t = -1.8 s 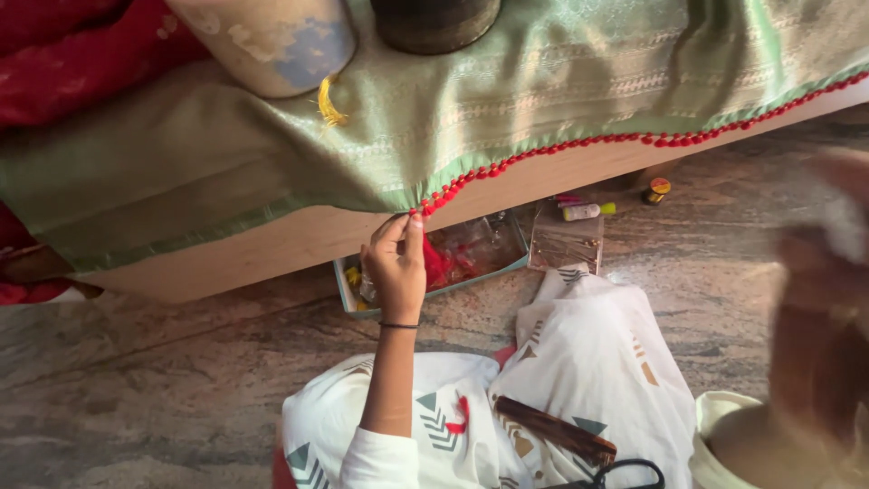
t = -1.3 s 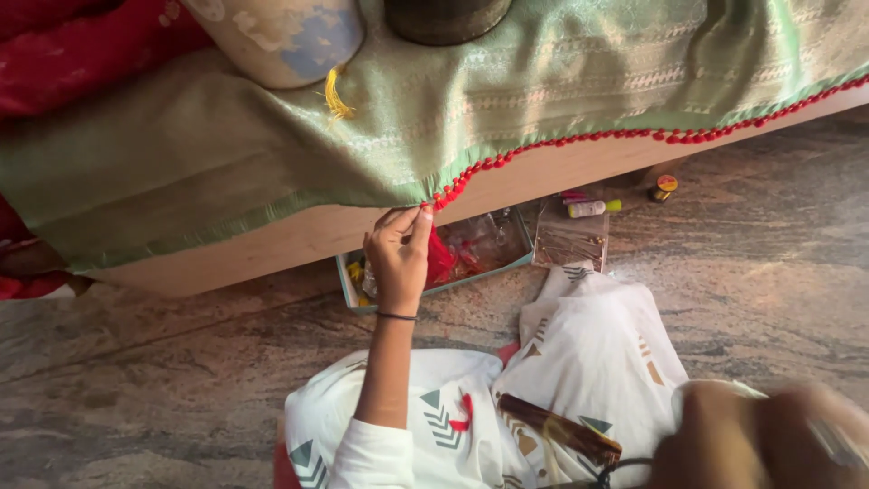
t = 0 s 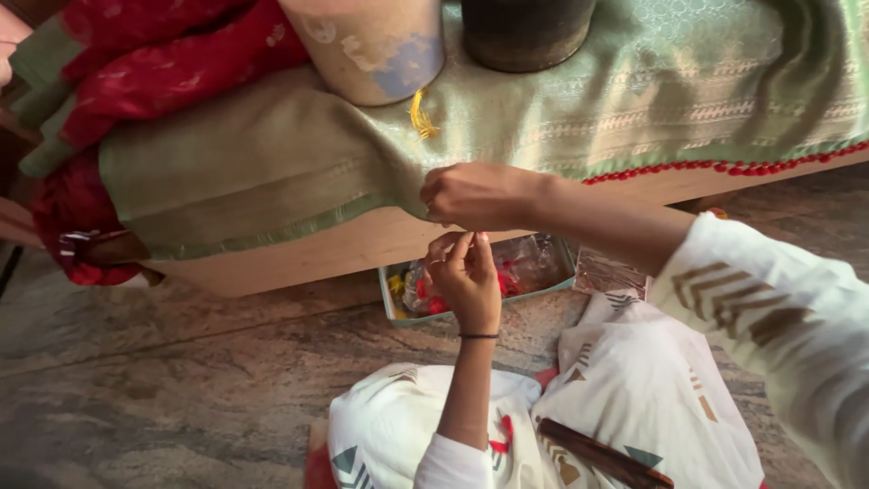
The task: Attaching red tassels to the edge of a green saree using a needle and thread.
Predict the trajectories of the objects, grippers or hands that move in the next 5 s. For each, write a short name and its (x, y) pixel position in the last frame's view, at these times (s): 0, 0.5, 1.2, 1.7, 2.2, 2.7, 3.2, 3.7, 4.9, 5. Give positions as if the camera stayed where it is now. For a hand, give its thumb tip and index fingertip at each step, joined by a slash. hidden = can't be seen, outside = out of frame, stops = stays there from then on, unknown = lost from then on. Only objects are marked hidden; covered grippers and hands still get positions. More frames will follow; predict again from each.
green silk saree with red trim: (482, 136) (462, 143) (467, 144) (467, 142) (477, 142) (477, 145) (465, 145) (469, 149) (468, 139) (471, 139)
red thread bundle with needle: hidden hidden hidden hidden hidden (462, 267) (475, 272) (473, 272) (478, 263) (479, 262)
left hand: (483, 238)/(479, 232) (461, 238)/(471, 230) (470, 237)/(473, 236) (466, 238)/(464, 235) (474, 240)/(475, 237) (469, 239)/(465, 232) (461, 243)/(474, 240) (468, 242)/(471, 242) (476, 229)/(474, 238) (478, 230)/(477, 238)
right hand: (450, 212)/(451, 212) (488, 240)/(464, 230) (509, 243)/(489, 230) (468, 234)/(455, 223) (508, 240)/(502, 233) (448, 226)/(451, 221) (479, 246)/(476, 232) (485, 246)/(480, 240) (486, 227)/(480, 228) (487, 222)/(485, 225)

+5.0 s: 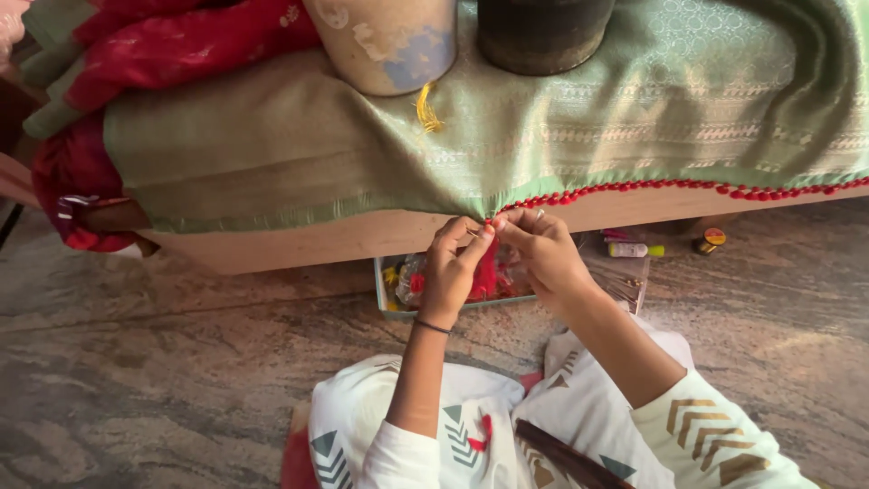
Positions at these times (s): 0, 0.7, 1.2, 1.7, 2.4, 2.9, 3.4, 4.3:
red thread bundle with needle: (486, 264) (493, 261) (495, 260) (493, 261) (496, 264) (495, 259) (494, 261) (509, 257)
left hand: (489, 231)/(487, 239) (480, 222)/(477, 223) (486, 226)/(480, 225) (477, 222)/(478, 223) (494, 230)/(494, 224) (488, 222)/(483, 224) (482, 221)/(479, 222) (487, 205)/(496, 232)
right hand: (498, 223)/(496, 227) (502, 232)/(507, 231) (499, 228)/(496, 215) (498, 230)/(500, 223) (515, 226)/(515, 228) (504, 222)/(503, 208) (508, 225)/(508, 216) (522, 199)/(523, 200)

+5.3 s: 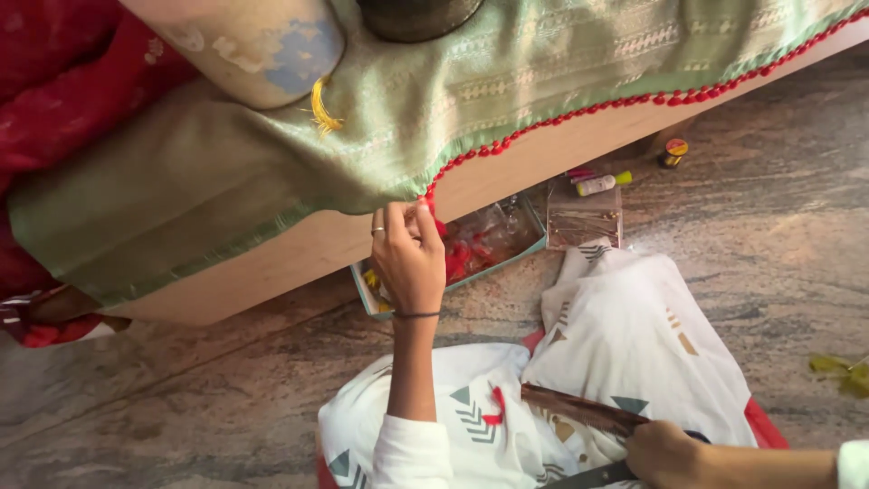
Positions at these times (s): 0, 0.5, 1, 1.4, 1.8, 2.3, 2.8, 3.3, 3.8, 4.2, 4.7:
black-handled scissors: (611, 473) (640, 412) (550, 283) (539, 280) (538, 277) (565, 257) (566, 217) (557, 197) (536, 196) stops
red thread bundle with needle: (439, 230) (442, 242) (443, 249) (440, 258) (439, 253) (426, 225) (445, 254) (441, 266) (437, 267) (443, 271) (445, 274)
left hand: (425, 201)/(416, 212) (408, 224)/(410, 219) (399, 222)/(400, 222) (405, 225)/(405, 226) (404, 222)/(404, 224) (409, 211)/(412, 207) (425, 212)/(440, 213) (424, 226)/(441, 223) stops
right hand: (660, 471)/(663, 470) (683, 451)/(671, 413) (598, 318)/(609, 328) (572, 316)/(594, 328) (567, 316)/(591, 326) (592, 299)/(612, 305) (609, 253)/(610, 224) (599, 243)/(609, 202) (574, 238)/(574, 201) (578, 243)/(573, 197) (580, 247)/(581, 205)

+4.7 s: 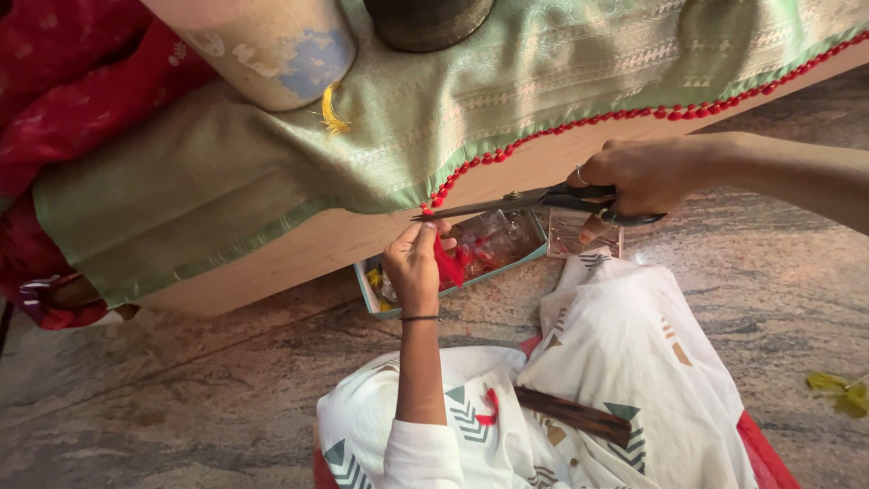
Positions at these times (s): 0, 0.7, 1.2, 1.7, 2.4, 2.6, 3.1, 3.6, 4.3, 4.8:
black-handled scissors: (538, 198) (635, 470) stops
red thread bundle with needle: (448, 264) (429, 263) (518, 298) (562, 305) (562, 305) (562, 305) (562, 305) (562, 305) (591, 330) (589, 331)
left hand: (428, 223)/(443, 224) (413, 233)/(426, 227) (411, 242)/(414, 232) (418, 252)/(409, 249) (428, 203)/(429, 203) (429, 202)/(427, 199) (400, 206)/(425, 192) (420, 207)/(436, 197) (475, 191)/(461, 174) (458, 225)/(449, 208)
right hand: (581, 244)/(583, 205) (650, 444)/(642, 434) (562, 325)/(571, 332) (645, 320)/(649, 317) (466, 183)/(461, 175) (451, 191)/(458, 176) (616, 122)/(590, 128) (708, 96)/(704, 87) (663, 363)/(645, 362) (646, 359)/(650, 362)

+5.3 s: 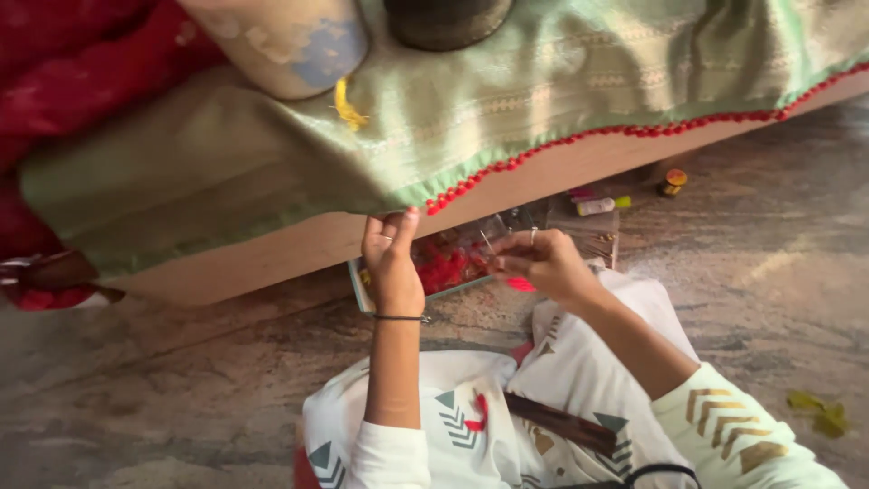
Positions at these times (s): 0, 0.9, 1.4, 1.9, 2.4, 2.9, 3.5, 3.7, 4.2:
red thread bundle with needle: (520, 283) (454, 269) (438, 264) (434, 264) (427, 260) (432, 259) (424, 245) (419, 250) (409, 252)
left hand: (412, 213)/(400, 193) (411, 220)/(386, 199) (410, 221)/(398, 207) (412, 217)/(396, 203) (411, 216)/(402, 200) (427, 218)/(414, 196) (431, 211)/(441, 201) (428, 211)/(439, 205) (421, 209)/(436, 205)
right hand: (502, 262)/(494, 252) (438, 231)/(437, 230) (432, 226)/(429, 230) (433, 230)/(434, 232) (435, 216)/(441, 200) (422, 215)/(424, 204) (431, 182)/(432, 180) (429, 176)/(432, 176) (427, 163)/(433, 160)

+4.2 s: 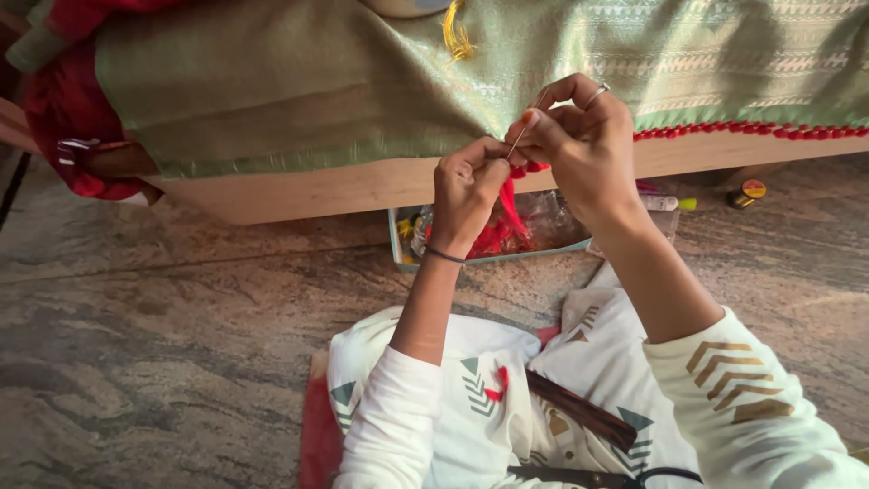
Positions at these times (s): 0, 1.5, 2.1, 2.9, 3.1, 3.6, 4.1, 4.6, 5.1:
green silk saree with red trim: (524, 61) (535, 67) (517, 83) (523, 77) (519, 75) (524, 74) (521, 82) stops
dark brown comb: (580, 409) (580, 409) (580, 409) (580, 409) (580, 409) (580, 332) (600, 171) (611, 178) (597, 213)
red thread bundle with needle: (511, 204) (530, 174) (493, 197) (495, 220) (504, 211) (505, 209) (505, 218) (505, 209) (493, 218)
left hand: (501, 165)/(518, 164) (497, 172)/(482, 163) (487, 189)/(466, 199) (499, 176)/(507, 186) (498, 176)/(506, 186) (497, 170)/(511, 173) (493, 177)/(506, 182) (493, 175)/(506, 177) (499, 178)/(503, 188)
right hand: (529, 114)/(535, 112) (668, 118)/(675, 103) (518, 181)/(502, 200) (500, 199)/(487, 198) (526, 241)/(523, 227) (572, 337)/(559, 317) (557, 227)/(534, 186) (564, 230)/(543, 193) (553, 190)/(540, 188)

